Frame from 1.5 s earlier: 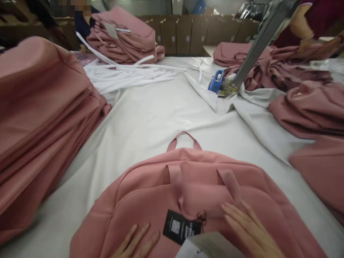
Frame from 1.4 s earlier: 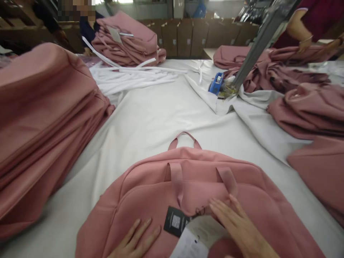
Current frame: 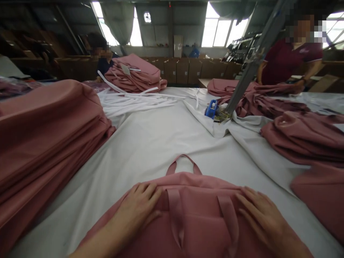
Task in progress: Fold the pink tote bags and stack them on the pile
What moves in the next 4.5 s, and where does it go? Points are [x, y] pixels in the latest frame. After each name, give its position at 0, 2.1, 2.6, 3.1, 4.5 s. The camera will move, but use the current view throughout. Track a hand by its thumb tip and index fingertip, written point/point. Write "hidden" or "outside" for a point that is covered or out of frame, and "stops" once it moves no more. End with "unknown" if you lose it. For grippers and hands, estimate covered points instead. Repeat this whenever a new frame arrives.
pink tote bag with tags: [196, 222] [199, 244] [198, 245] [196, 245] [208, 226]
right hand: [248, 217]/[238, 201] outside/[278, 240] unknown

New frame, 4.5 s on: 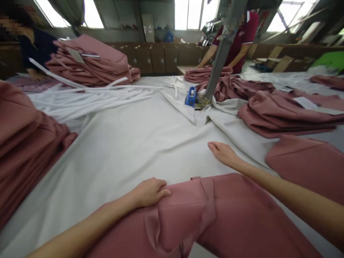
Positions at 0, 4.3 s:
pink tote bag with tags: [196, 219] [149, 126]
left hand: [171, 190]/[164, 193] [129, 155]/[123, 142]
right hand: [208, 146]/[207, 147] [178, 114]/[186, 115]

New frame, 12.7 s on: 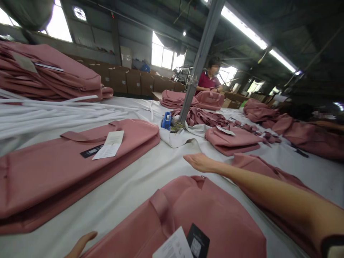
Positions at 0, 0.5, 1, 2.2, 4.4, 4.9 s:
pink tote bag with tags: [185, 226] [179, 224] [193, 214] [191, 205] outside outside
right hand: [184, 159]/[184, 165] [206, 211]/[201, 189] [196, 176]/[193, 175] [195, 181]/[199, 184] [219, 176]/[216, 168] unknown

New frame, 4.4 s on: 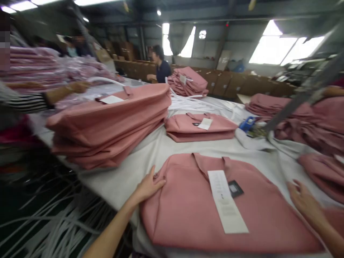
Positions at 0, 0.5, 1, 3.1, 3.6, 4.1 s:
pink tote bag with tags: [220, 203] [231, 220] hidden [107, 99] [111, 103] [119, 101]
left hand: [164, 182]/[153, 167] [163, 207]/[150, 183] [159, 188]/[159, 185] unknown

